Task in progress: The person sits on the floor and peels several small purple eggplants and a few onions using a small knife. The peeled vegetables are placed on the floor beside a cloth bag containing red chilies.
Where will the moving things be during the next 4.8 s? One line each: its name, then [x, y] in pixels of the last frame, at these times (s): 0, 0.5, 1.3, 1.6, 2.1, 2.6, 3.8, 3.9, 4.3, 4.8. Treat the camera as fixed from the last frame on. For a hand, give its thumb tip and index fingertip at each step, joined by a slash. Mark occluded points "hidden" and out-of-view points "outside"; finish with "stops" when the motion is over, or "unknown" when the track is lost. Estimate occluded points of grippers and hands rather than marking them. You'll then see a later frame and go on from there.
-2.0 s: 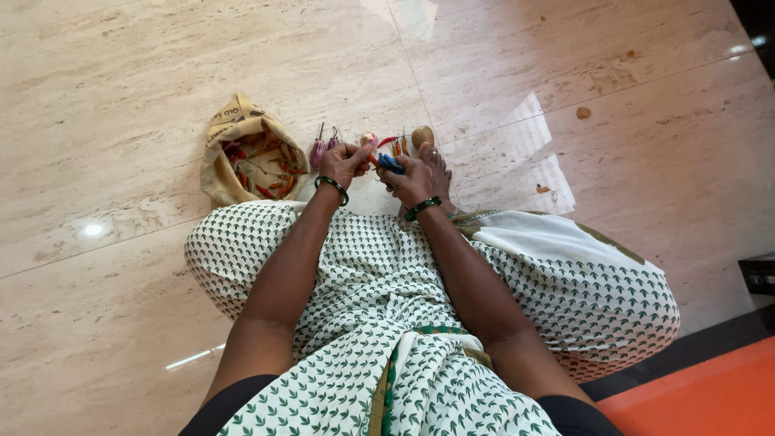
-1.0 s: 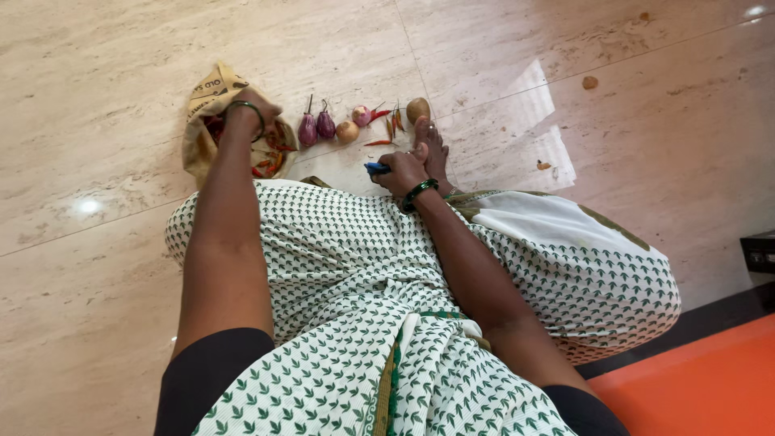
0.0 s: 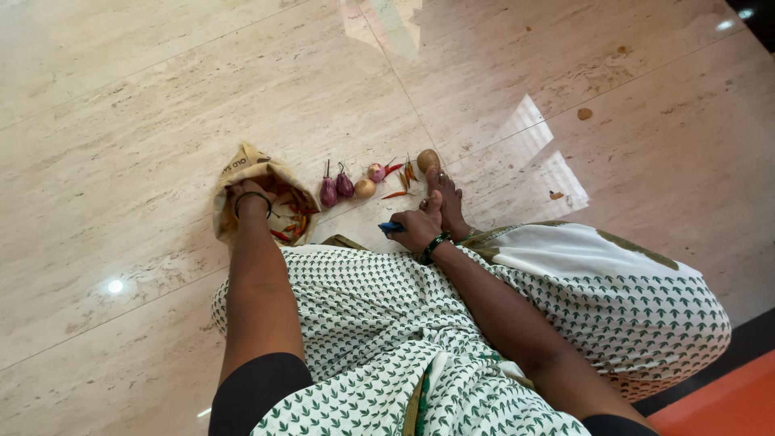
small blue knife: [389, 226] [389, 228] [404, 197] [399, 189] [397, 193] [384, 199] [400, 189] [407, 196] [397, 191] [406, 198]
small purple eggplant: hidden hidden [335, 191] [391, 213] [395, 212] [382, 209] [393, 189] [397, 192] stops
left hand: [272, 195]/[243, 176] [277, 194]/[257, 184] [337, 191]/[330, 188] [391, 198]/[387, 195] [389, 195]/[391, 190] [378, 188]/[383, 187] [392, 195]/[391, 184] [392, 195]/[392, 182] [393, 193]/[393, 185] [398, 199]/[397, 186]
right hand: [390, 235]/[394, 229] [390, 235]/[394, 229] [403, 203]/[402, 198] [396, 193]/[392, 190] [399, 190]/[391, 192] [385, 200]/[383, 182] [405, 189]/[397, 190] [411, 184]/[395, 190] [401, 187]/[395, 190] [412, 183]/[400, 194]

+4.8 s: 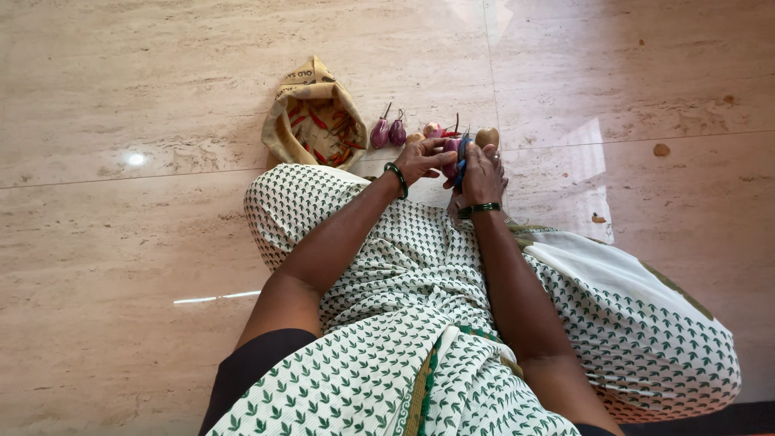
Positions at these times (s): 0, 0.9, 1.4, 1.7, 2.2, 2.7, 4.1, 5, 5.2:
small blue knife: [461, 157] [459, 159] [457, 159] [462, 158] [462, 160] [444, 157] [444, 152] [454, 144] [466, 151]
small purple eggplant: [451, 154] [451, 156] [450, 156] [451, 160] [453, 157] [432, 154] [433, 147] [444, 149] [455, 146]
left hand: [453, 156]/[454, 145] [457, 159]/[458, 154] [456, 157]/[455, 150] [454, 156]/[456, 149] [456, 155]/[460, 144] [439, 137]/[441, 136] [429, 128]/[435, 134] [445, 141]/[448, 132] [447, 145]/[452, 127]
right hand: [475, 144]/[456, 152] [465, 140]/[460, 147] [466, 142]/[461, 150] [473, 143]/[454, 154] [473, 142]/[460, 154] [448, 152]/[451, 138] [450, 148]/[452, 134] [465, 143]/[457, 140] [478, 142]/[456, 153]

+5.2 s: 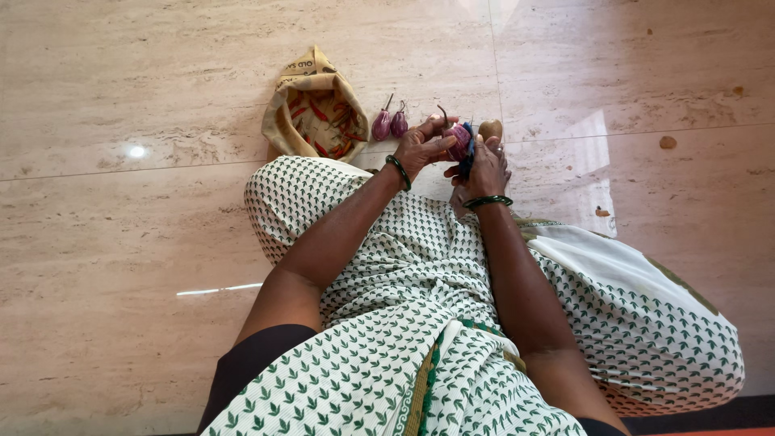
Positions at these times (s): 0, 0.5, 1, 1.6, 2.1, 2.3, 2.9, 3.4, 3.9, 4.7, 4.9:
small blue knife: [469, 145] [471, 138] [458, 138] [459, 134] [450, 138] [458, 134] [452, 136] [461, 135] stops
small purple eggplant: [458, 140] [460, 144] [447, 140] [449, 148] [443, 150] [450, 149] [444, 150] [440, 151] [456, 146] stops
left hand: [450, 139]/[455, 121] [455, 151]/[458, 126] [451, 144]/[452, 129] [454, 161]/[457, 134] [451, 157]/[453, 133] [453, 161]/[458, 133] [452, 159]/[452, 135] [453, 162]/[454, 140] [450, 148]/[453, 147] [448, 143]/[453, 143] [450, 154]/[456, 136]
right hand: [482, 136]/[459, 147] [486, 130]/[459, 138] [469, 131]/[462, 129] [469, 135]/[461, 145] [457, 139]/[461, 136] [466, 135]/[461, 147] [457, 136]/[460, 142] [455, 142]/[461, 142] [475, 130]/[469, 141] [462, 136]/[466, 136] [469, 133]/[463, 145]

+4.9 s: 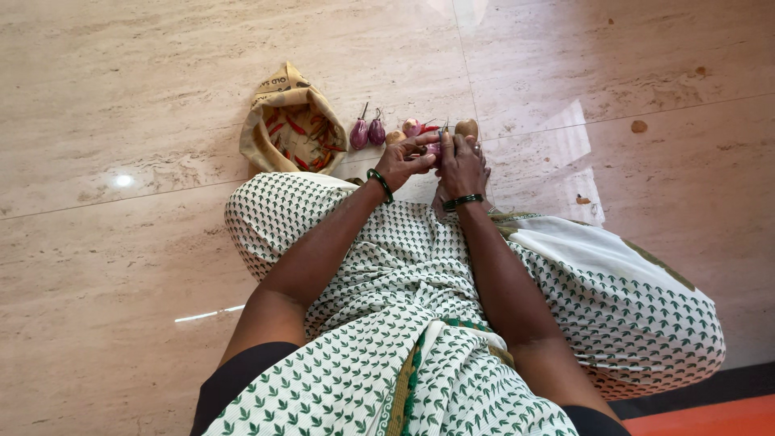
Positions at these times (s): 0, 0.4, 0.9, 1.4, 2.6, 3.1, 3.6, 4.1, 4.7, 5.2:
small blue knife: [441, 136] [443, 131] [440, 136] [435, 132] [425, 139] [432, 143] [425, 147] [427, 149] [439, 141] [428, 148]
small purple eggplant: [434, 150] [433, 144] [428, 147] [427, 148] [414, 150] [421, 145] [414, 148] [416, 147] [423, 145] [416, 145]
left hand: [430, 156]/[435, 138] [427, 146]/[430, 136] [420, 137]/[428, 137] [418, 137]/[426, 144] [416, 128]/[419, 135] [419, 133]/[422, 134] [414, 135]/[415, 132] [420, 136]/[418, 136] [414, 133]/[419, 129] [413, 132]/[415, 132]
right hand: [446, 134]/[442, 146] [447, 129]/[447, 130] [438, 136]/[444, 134] [443, 137]/[437, 146] [419, 147]/[427, 124] [437, 139]/[433, 134] [410, 157]/[424, 124] [416, 162]/[432, 126] [436, 136]/[426, 139] [415, 153]/[427, 129]

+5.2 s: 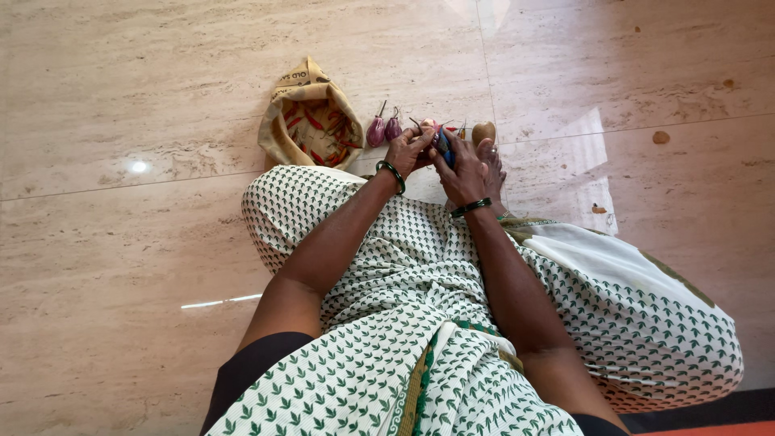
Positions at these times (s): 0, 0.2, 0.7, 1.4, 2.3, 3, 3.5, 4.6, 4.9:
left hand: [430, 131]/[432, 132] [433, 134]/[433, 133] [434, 136]/[437, 132] [434, 133]/[439, 130] [436, 137]/[439, 131] [439, 145]/[439, 137] [440, 148]/[438, 146] stops
right hand: [431, 153]/[445, 129] [429, 156]/[444, 131] [430, 155]/[445, 132] [457, 136]/[444, 144] [449, 140]/[445, 136] [447, 141]/[446, 140] [447, 144]/[442, 147] [446, 146]/[439, 142] [444, 146]/[443, 135]

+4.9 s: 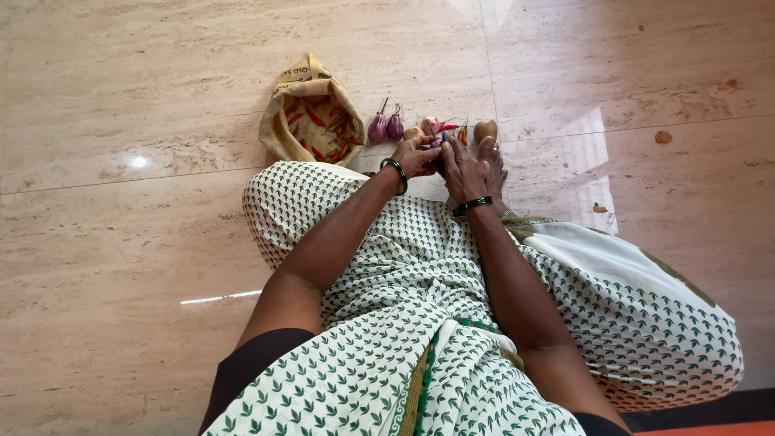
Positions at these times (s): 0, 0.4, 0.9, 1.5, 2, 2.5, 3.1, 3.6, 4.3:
small blue knife: [444, 139] [447, 137] [455, 147] [460, 150] [445, 135] [453, 132] [455, 145] [456, 140] [441, 134]
left hand: [440, 148]/[436, 140] [441, 147]/[438, 135] [442, 150]/[443, 129] [445, 146]/[446, 127] [445, 148]/[446, 132] [444, 142]/[449, 135] [441, 134]/[445, 137] [437, 132]/[439, 131] [433, 132]/[437, 131]
right hand: [445, 144]/[445, 133] [448, 142]/[448, 128] [464, 139]/[450, 144] [471, 132]/[451, 141] [452, 138]/[452, 125] [457, 136]/[459, 125] [465, 131]/[452, 129] [453, 138]/[459, 131] [444, 144]/[446, 124]

